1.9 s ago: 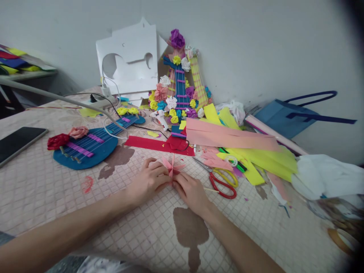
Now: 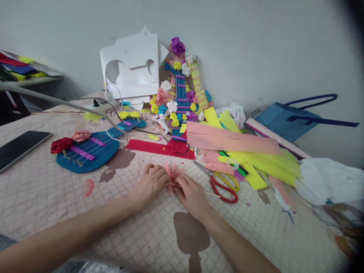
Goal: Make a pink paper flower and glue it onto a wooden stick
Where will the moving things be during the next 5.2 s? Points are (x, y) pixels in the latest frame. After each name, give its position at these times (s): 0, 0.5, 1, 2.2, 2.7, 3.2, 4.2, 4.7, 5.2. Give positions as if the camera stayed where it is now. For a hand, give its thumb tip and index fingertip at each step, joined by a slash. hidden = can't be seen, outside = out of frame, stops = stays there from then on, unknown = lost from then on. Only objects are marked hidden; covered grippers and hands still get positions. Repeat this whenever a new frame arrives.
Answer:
thin wooden stick: (196, 190) (196, 190) (196, 190) (195, 189) (195, 186) stops
right hand: (175, 186)/(174, 187) (172, 190)/(175, 193) (168, 193)/(169, 194) (173, 184)/(174, 186) (172, 183)/(174, 185) (174, 183)/(172, 184) (172, 184)/(172, 186) stops

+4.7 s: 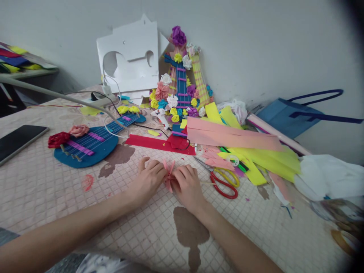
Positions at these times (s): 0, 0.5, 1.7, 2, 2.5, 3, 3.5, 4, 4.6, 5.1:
pink paper flower: (169, 175) (169, 176) (169, 175) (169, 174) (168, 176) (160, 181) (157, 180) (149, 176) stops
thin wooden stick: (196, 181) (195, 179) (194, 183) (184, 182) (211, 163) (213, 161) (209, 156) hidden hidden (200, 151)
white hot glue gun: (162, 116) (162, 116) (162, 116) (162, 116) (162, 116) (162, 116) (162, 116) (159, 115) (169, 100) (170, 130)
left hand: (165, 175)/(165, 179) (166, 176)/(166, 181) (167, 176)/(165, 179) (166, 177)/(165, 179) (165, 178)/(165, 180) (155, 181)/(155, 185) (150, 181)/(152, 183) (144, 176)/(145, 180) (142, 176)/(145, 182) (141, 176)/(146, 181)
right hand: (172, 179)/(172, 179) (171, 180)/(171, 180) (175, 180)/(175, 180) (187, 182)/(187, 184) (211, 167)/(210, 168) (214, 163)/(213, 164) (210, 154)/(209, 155) (163, 126)/(166, 121) (168, 115)/(170, 117) unknown

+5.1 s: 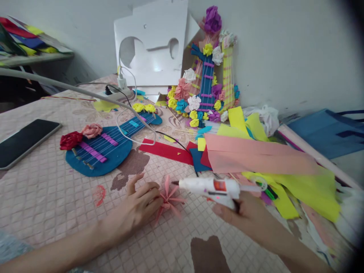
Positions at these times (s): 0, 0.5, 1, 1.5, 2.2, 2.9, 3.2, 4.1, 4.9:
white hot glue gun: (199, 152) (199, 207) (195, 207) (196, 207) (203, 202) (189, 123) (181, 121) stops
left hand: (159, 201)/(163, 205) (160, 204)/(166, 204) (159, 206)/(166, 204) (160, 205)/(166, 204) (162, 203)/(166, 202) (162, 200)/(166, 204) (162, 200)/(165, 204) (163, 201)/(167, 204) (164, 198)/(166, 194)

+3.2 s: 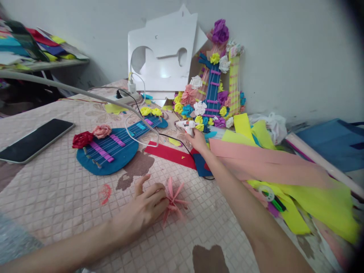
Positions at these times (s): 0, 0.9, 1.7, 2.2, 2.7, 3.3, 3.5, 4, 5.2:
long pink crepe paper sheet: (266, 165) (266, 165) (266, 165) (266, 165) (267, 166) (266, 158) (265, 152) (274, 158) (274, 158)
left hand: (166, 203)/(168, 208) (166, 204)/(170, 207) (167, 201)/(170, 197) (170, 202)/(170, 199) (170, 201)/(171, 198) (170, 201)/(170, 198) (171, 201)/(170, 198) (169, 202)/(170, 199) (169, 200)/(172, 196)
right hand: (185, 134)/(187, 132) (178, 206)/(180, 186) (177, 206)/(178, 186) (201, 193)/(199, 177) (240, 157)/(237, 147) (239, 143)/(243, 142) (246, 137)/(247, 133) (222, 166)/(215, 164) (183, 225)/(173, 206)

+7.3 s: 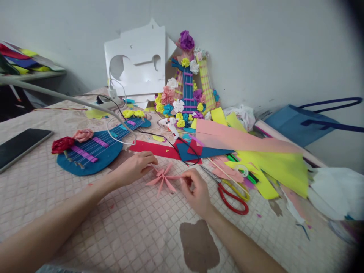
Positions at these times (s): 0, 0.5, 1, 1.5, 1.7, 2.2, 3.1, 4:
thin wooden stick: (227, 176) (227, 176) (227, 176) (227, 176) (225, 173) (220, 167) (243, 174) (228, 166)
left hand: (152, 165)/(157, 167) (155, 179)/(150, 180) (154, 167)/(156, 168) (163, 189)/(165, 187) (158, 181)/(162, 185) (157, 176)/(160, 178) (159, 176)/(160, 177) (164, 176)/(167, 175)
right hand: (184, 182)/(181, 181) (181, 180)/(179, 180) (179, 186)/(176, 180) (180, 186)/(174, 183) (202, 169)/(199, 169) (224, 167)/(222, 168) (238, 182)/(236, 178) (228, 170)/(230, 172)

